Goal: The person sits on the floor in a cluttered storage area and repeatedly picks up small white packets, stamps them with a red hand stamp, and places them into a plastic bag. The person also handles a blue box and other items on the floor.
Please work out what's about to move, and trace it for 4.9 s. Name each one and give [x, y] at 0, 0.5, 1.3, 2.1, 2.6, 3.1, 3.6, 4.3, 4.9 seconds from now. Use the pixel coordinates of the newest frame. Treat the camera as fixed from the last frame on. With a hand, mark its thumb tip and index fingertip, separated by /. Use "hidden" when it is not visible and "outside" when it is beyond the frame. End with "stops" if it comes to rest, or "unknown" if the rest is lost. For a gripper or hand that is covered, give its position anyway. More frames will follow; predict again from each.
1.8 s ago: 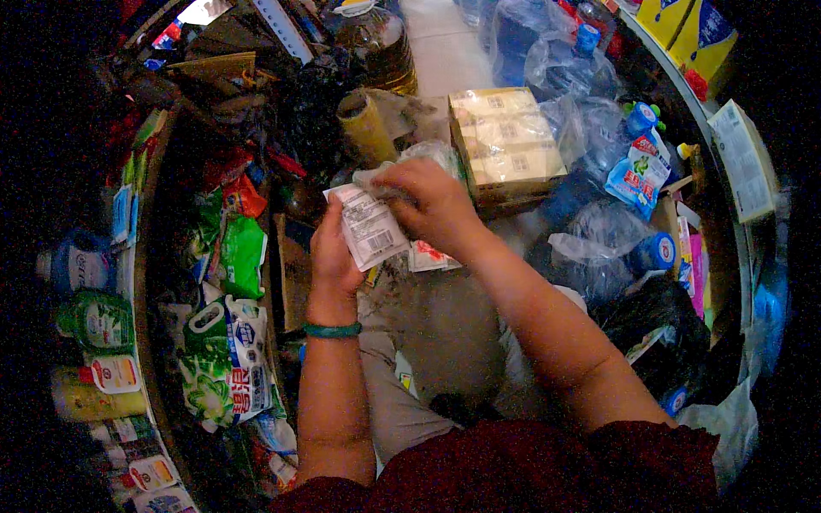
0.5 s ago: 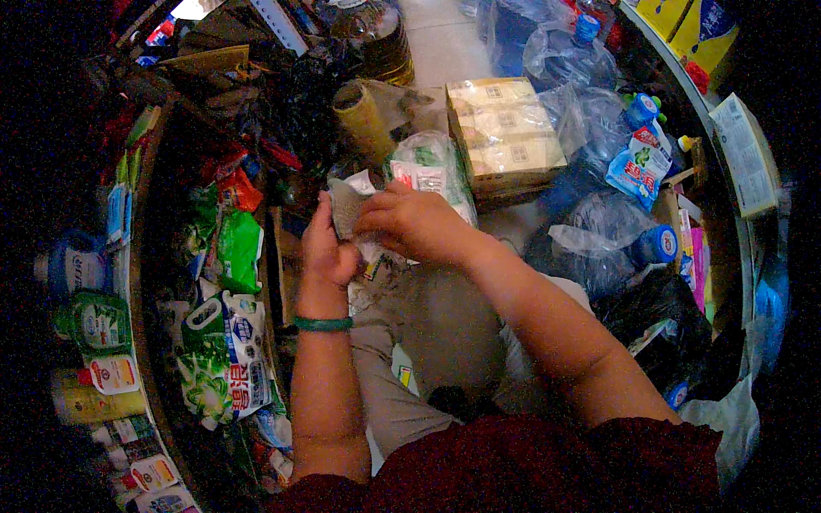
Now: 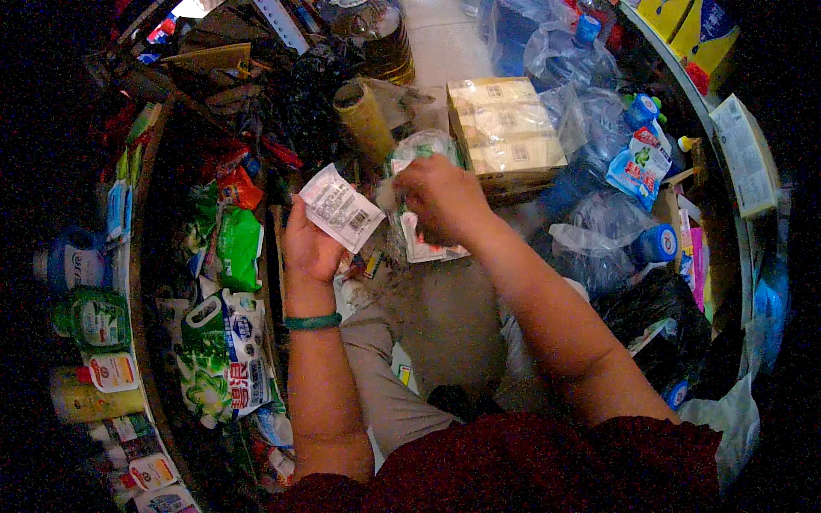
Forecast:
grey wiping cloth: [389, 199] [371, 203] [389, 220] [374, 241] [379, 158] [395, 197] [388, 157] [354, 199] [435, 130]
white packet with red flower: [341, 208] [343, 206] [332, 200] [345, 190] [357, 191] [346, 191] [370, 195] [338, 190] [410, 221]
left hand: [296, 194]/[332, 178] [301, 192]/[332, 174] [283, 194]/[313, 172] [290, 186]/[334, 172] [318, 182]/[353, 164] [300, 187]/[332, 165] [327, 182]/[363, 165] [303, 189]/[333, 170] [401, 206]/[403, 200]
right hand: [419, 200]/[405, 186] [394, 224]/[378, 209] [416, 227]/[409, 212] [373, 228]/[368, 219] [385, 176]/[386, 146] [415, 201]/[408, 189] [402, 184]/[392, 162] [385, 237]/[365, 231] [447, 138]/[445, 120]

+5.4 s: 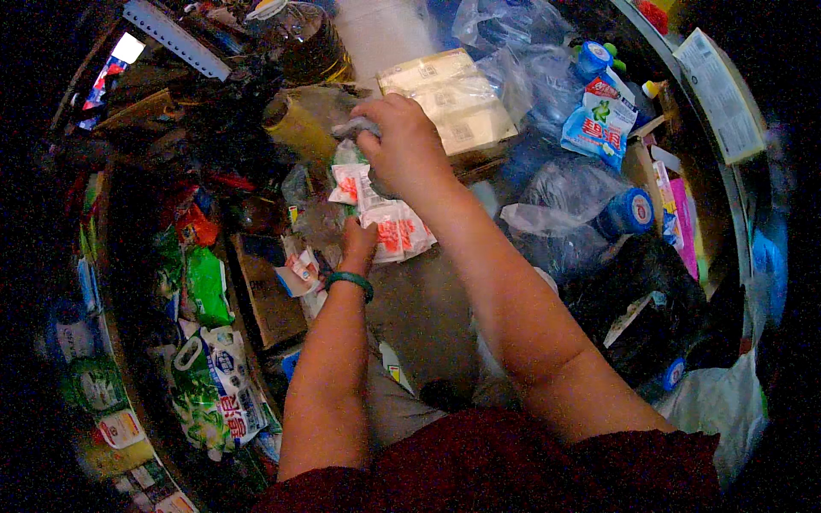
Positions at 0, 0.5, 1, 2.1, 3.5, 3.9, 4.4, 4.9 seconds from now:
grey wiping cloth: [357, 128] [364, 116] [370, 106] [311, 171] [301, 224] [266, 220] [272, 236] [291, 204]
white packet with red flower: [348, 186] [348, 186] [355, 180] [269, 223] [242, 255] [257, 266] [235, 242] [270, 252]
left hand: [375, 224]/[358, 220] [363, 215]/[349, 219] [371, 202]/[354, 202] [270, 218]/[281, 189] [222, 233]/[264, 202] [233, 224]/[286, 196] [244, 223]/[276, 201] [250, 217]/[291, 196]
right hand: [366, 133]/[363, 113] [376, 124]/[373, 102] [383, 113]/[381, 94] [309, 179]/[300, 160] [341, 240]/[321, 237] [294, 240]/[269, 220] [313, 263]/[292, 260] [307, 217]/[285, 199]

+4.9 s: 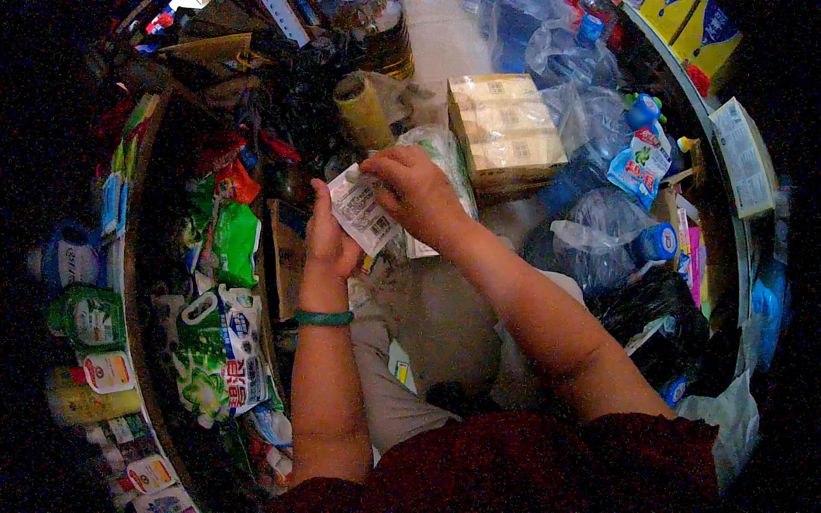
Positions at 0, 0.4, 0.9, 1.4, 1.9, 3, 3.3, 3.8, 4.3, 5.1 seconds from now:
grey wiping cloth: [369, 176] [364, 169] [361, 212] [368, 231] [381, 236] [361, 158] [340, 194] [373, 174] [418, 136] [460, 105]
white packet with red flower: [363, 209] [363, 215] [327, 201] [335, 195] [330, 179] [359, 200] [323, 181] [329, 192] [347, 191] [420, 230]
left hand: [314, 181]/[359, 171] [325, 181]/[363, 171] [283, 191]/[318, 171] [282, 187]/[326, 169] [273, 183]/[318, 148] [309, 176]/[355, 157] [297, 183]/[339, 167] [277, 188]/[315, 164] [323, 176]/[342, 167] [420, 216]/[407, 208]
right hand: [381, 192]/[365, 169] [382, 201]/[364, 180] [386, 248]/[368, 238] [371, 223]/[365, 205] [375, 182]/[367, 188] [376, 200]/[361, 171] [367, 237]/[343, 219] [394, 189]/[382, 165] [430, 152]/[427, 128] [469, 117]/[468, 95]

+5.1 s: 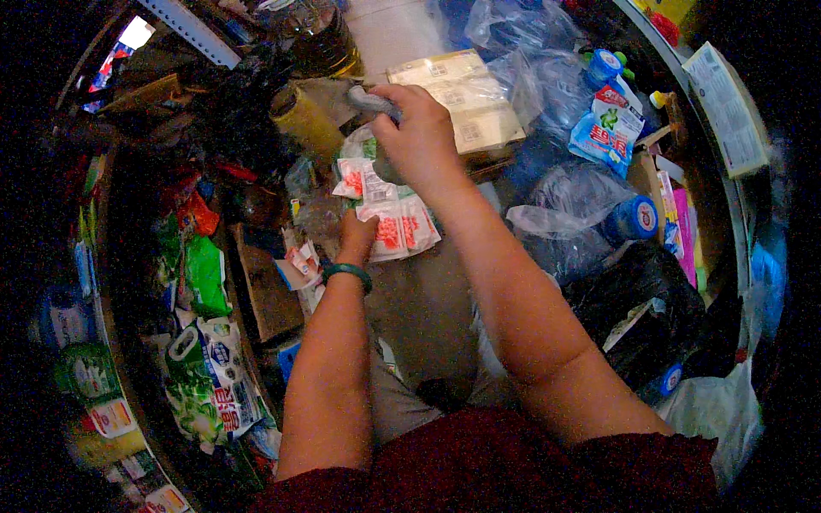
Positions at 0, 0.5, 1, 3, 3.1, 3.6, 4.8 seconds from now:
grey wiping cloth: [372, 104] [381, 96] [379, 92] [276, 172] [286, 166] [268, 196] [279, 199]
white packet with red flower: [351, 181] [351, 181] [354, 170] [290, 229] [291, 226] [261, 233] [259, 215]
left hand: [378, 218]/[365, 211] [368, 210]/[350, 205] [377, 184]/[359, 182] [269, 207]/[295, 184] [268, 207]/[294, 184] [235, 219]/[281, 189] [258, 208]/[272, 192]
right hand: [383, 115]/[380, 90] [391, 109]/[389, 85] [393, 103]/[388, 80] [306, 205]/[282, 181] [310, 198]/[287, 174] [294, 239]/[273, 224] [307, 233]/[286, 218]

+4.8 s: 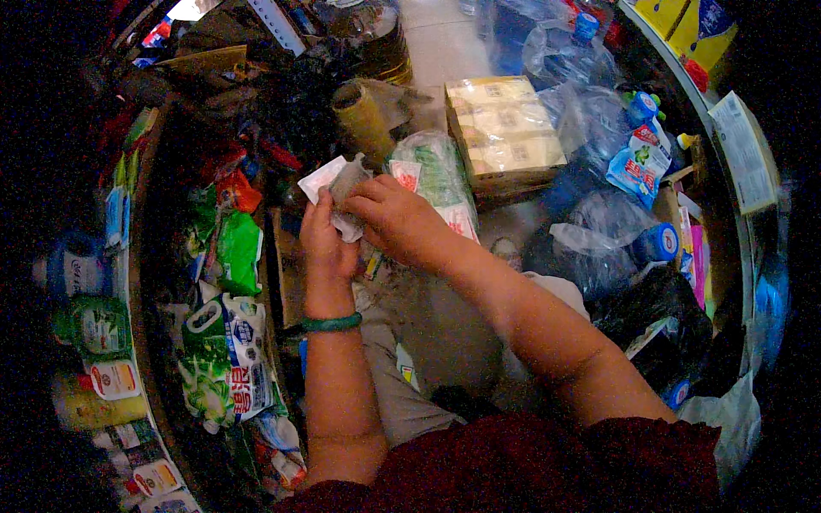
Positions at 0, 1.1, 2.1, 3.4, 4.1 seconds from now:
grey wiping cloth: [349, 183] [373, 183] [352, 166] [357, 173] [346, 189]
white packet with red flower: [330, 194] [330, 193] [349, 208] [333, 198] [327, 183]
left hand: [320, 189]/[335, 177] [302, 186]/[317, 173] [316, 181]/[352, 166] [306, 187]/[334, 173] [309, 184]/[343, 175]
right hand: [370, 220]/[354, 202] [374, 194]/[361, 182] [363, 209]/[347, 187] [371, 211]/[352, 190] [361, 225]/[345, 212]

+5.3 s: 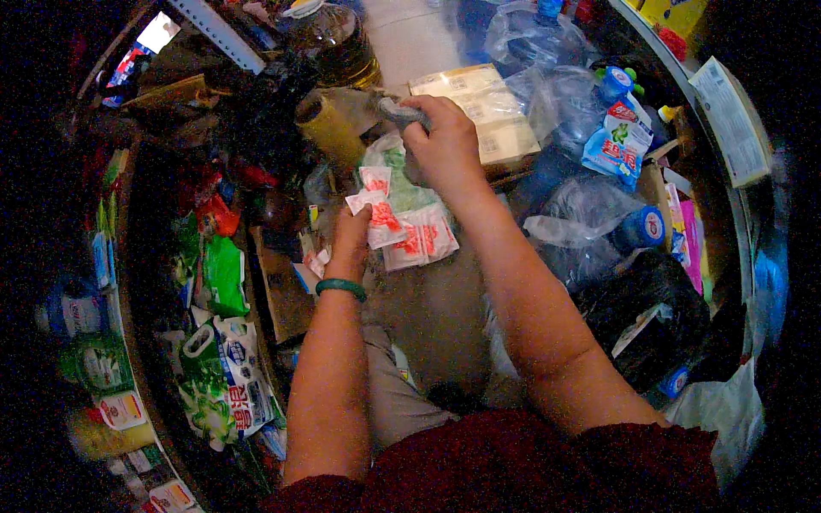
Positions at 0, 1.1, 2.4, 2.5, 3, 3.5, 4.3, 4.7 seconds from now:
grey wiping cloth: [402, 114] [397, 96] [403, 250] [400, 254] [381, 249] [295, 202] [295, 223] [313, 221]
white packet with red flower: [378, 219] [399, 252] [399, 252] [399, 252] [399, 252] [399, 252] [399, 252] hidden
white packet with red flower: [376, 181] [375, 188] [282, 224] [276, 224] [271, 221] [272, 219] [285, 206] [283, 218]
left hand: [368, 203]/[370, 198] [370, 180]/[361, 178] [261, 220]/[280, 202] [258, 218]/[277, 200] [249, 221]/[270, 199] [281, 215]/[300, 197] [271, 216]/[295, 198] [265, 218]/[288, 196]
right hand: [413, 128]/[412, 105] [413, 108]/[407, 90] [340, 228]/[342, 221] [341, 227]/[342, 221] [341, 211]/[348, 210] [322, 236]/[294, 212] [320, 250]/[302, 239] [342, 248]/[330, 238]

